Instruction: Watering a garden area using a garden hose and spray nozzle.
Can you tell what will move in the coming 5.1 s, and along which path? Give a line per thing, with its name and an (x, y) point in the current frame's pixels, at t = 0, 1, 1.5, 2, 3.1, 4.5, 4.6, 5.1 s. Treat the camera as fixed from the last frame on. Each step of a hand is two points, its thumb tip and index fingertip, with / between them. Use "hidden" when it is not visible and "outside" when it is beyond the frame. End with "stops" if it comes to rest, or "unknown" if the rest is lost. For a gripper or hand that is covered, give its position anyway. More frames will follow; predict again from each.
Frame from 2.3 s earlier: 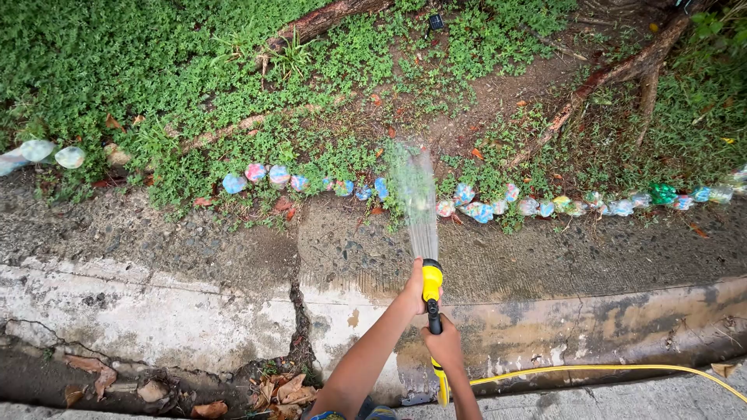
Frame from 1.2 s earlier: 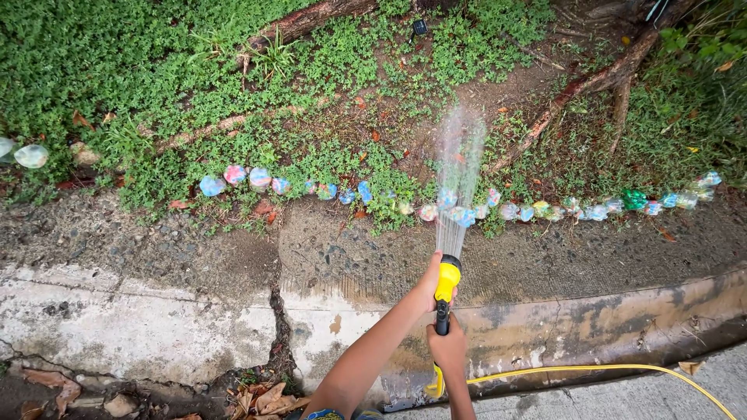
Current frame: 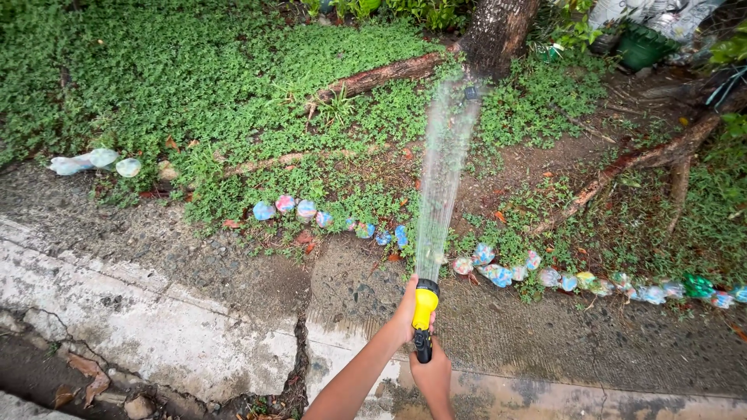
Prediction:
yellow and black spray nozzle with garden hose: (425, 309) (409, 318) (409, 319) (408, 322) (432, 343) (430, 344) (424, 341) (393, 333)
left hand: (413, 273)/(433, 303) (390, 286)/(415, 309) (389, 290)/(414, 310) (388, 295)/(414, 315) (417, 311)/(441, 338) (413, 312)/(438, 337) (406, 311)/(431, 332) (369, 310)/(396, 324)
right hand: (412, 351)/(423, 340) (408, 364)/(413, 356) (413, 365)/(416, 355) (414, 368)/(417, 357) (427, 389)/(433, 383) (427, 391)/(431, 382) (423, 389)/(427, 383) (402, 378)/(403, 368)

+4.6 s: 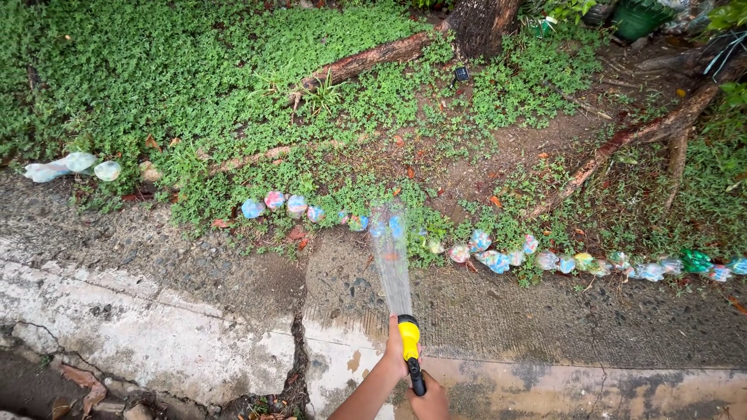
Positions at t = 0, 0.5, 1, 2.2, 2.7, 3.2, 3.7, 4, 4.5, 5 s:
yellow and black spray nozzle with garden hose: (410, 341) (378, 335) (382, 326) (411, 275) (400, 244) (428, 193) (457, 147) (462, 140) (457, 139) (437, 113)
left hand: (390, 311)/(416, 332) (352, 312)/(380, 326) (356, 301)/(382, 315) (395, 243)/(414, 263) (383, 214)/(401, 235) (414, 163)/(427, 180) (445, 124)/(459, 138) (451, 118)/(464, 131) (447, 117)/(461, 129) (428, 90)/(441, 102)
right hand: (410, 389)/(414, 382) (388, 379)/(389, 369) (389, 369)/(391, 358) (401, 312)/(407, 301) (390, 282)/(397, 271) (420, 226)/(427, 220) (450, 170)/(456, 166) (456, 160)/(461, 159) (451, 160)/(457, 156) (435, 135)/(438, 136)

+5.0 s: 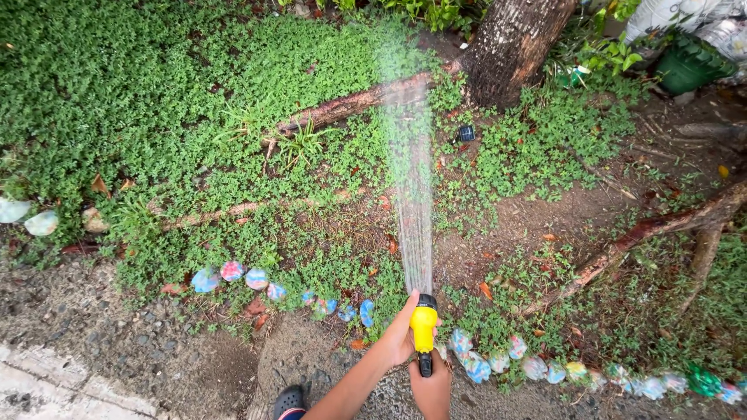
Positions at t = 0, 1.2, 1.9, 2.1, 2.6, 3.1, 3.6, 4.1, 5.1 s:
yellow and black spray nozzle with garden hose: (424, 325) (260, 233) (436, 273) (490, 312) (541, 360) (441, 287) (333, 252) (293, 261) (251, 266)
left hand: (413, 290)/(432, 312) (243, 199)/(266, 216) (443, 234)/(453, 261) (508, 274)/(511, 305) (571, 325)/(565, 361) (451, 247)/(456, 278) (320, 219)/(337, 232) (276, 228)/(296, 241) (225, 234)/(252, 238)
right hand: (415, 360)/(421, 357) (258, 267)/(267, 268) (412, 297)/(425, 293) (456, 329)/(465, 332) (498, 364)/(511, 368) (418, 309)/(426, 311) (328, 285)/(337, 283) (291, 291)/(300, 279) (254, 296)/(260, 289)

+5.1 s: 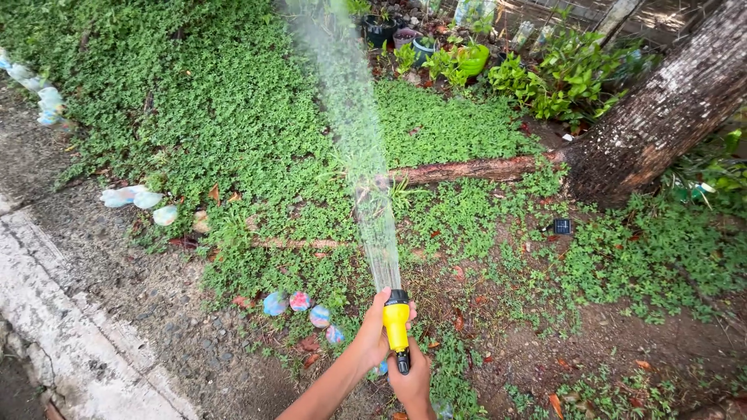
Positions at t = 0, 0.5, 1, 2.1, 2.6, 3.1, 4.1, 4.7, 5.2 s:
yellow and black spray nozzle with garden hose: (397, 323) (433, 327) (481, 345) outside (540, 405) (432, 310) (498, 305) (566, 312) (578, 316)
left hand: (384, 288)/(403, 296) (427, 290)/(441, 303) (479, 306)/(493, 325) outside (544, 369)/(554, 401) (420, 277)/(438, 296) (497, 269)/(510, 291) (572, 274)/(579, 302) (585, 279)/(589, 305)
right hand: (391, 353)/(398, 347) (423, 355)/(431, 346) (466, 372)/(474, 368) outside outside (433, 340)/(438, 336) (483, 334)/(488, 337) (542, 336)/(549, 343) (552, 340)/(555, 344)

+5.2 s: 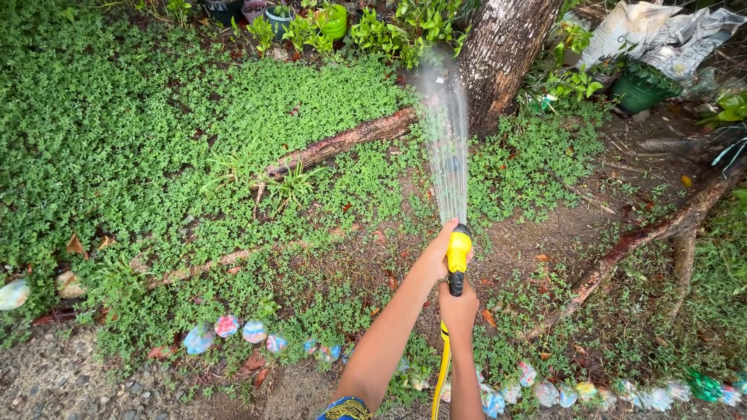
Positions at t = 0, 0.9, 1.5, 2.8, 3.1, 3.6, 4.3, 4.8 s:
yellow and black spray nozzle with garden hose: (459, 252) (438, 247) (454, 250) (424, 262) (389, 256) (415, 262) (529, 325) (434, 250)
left hand: (456, 217)/(466, 238) (431, 213)/(446, 233) (445, 214)/(460, 234) (414, 230)/(430, 247) (373, 229)/(393, 241) (401, 233)/(417, 247) (528, 287)/(539, 312) (422, 219)/(441, 235)
right hand: (443, 281)/(448, 283) (429, 280)/(434, 282) (442, 281)/(446, 281) (418, 290)/(426, 299) (391, 287)/(398, 292) (413, 292)/(418, 297) (511, 349)/(518, 359) (427, 281)/(436, 285)

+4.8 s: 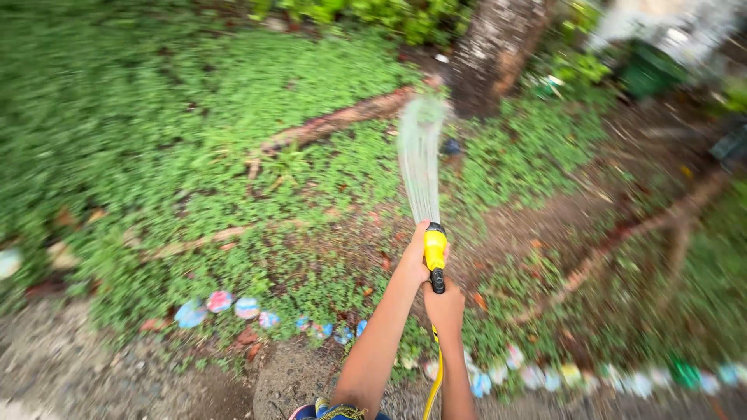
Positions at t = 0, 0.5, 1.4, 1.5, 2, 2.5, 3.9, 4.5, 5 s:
yellow and black spray nozzle with garden hose: (435, 250) (369, 227) (506, 295) (517, 303) (487, 275) (477, 257) (464, 272) stops
left hand: (425, 217)/(443, 235) (353, 197)/(374, 210) (509, 257)/(519, 282) (520, 264)/(530, 289) (486, 237)/(499, 261) (478, 220)/(492, 238) (461, 237)/(476, 258) (469, 245)/(482, 265) (463, 244)/(477, 262)
right hand: (427, 281)/(436, 286) (367, 260)/(376, 265) (483, 323)/(491, 327) (492, 331)/(498, 338) (470, 303)/(476, 307) (457, 284)/(465, 289) (450, 301)/(457, 305) (457, 307)/(464, 314) (454, 306)/(461, 314)

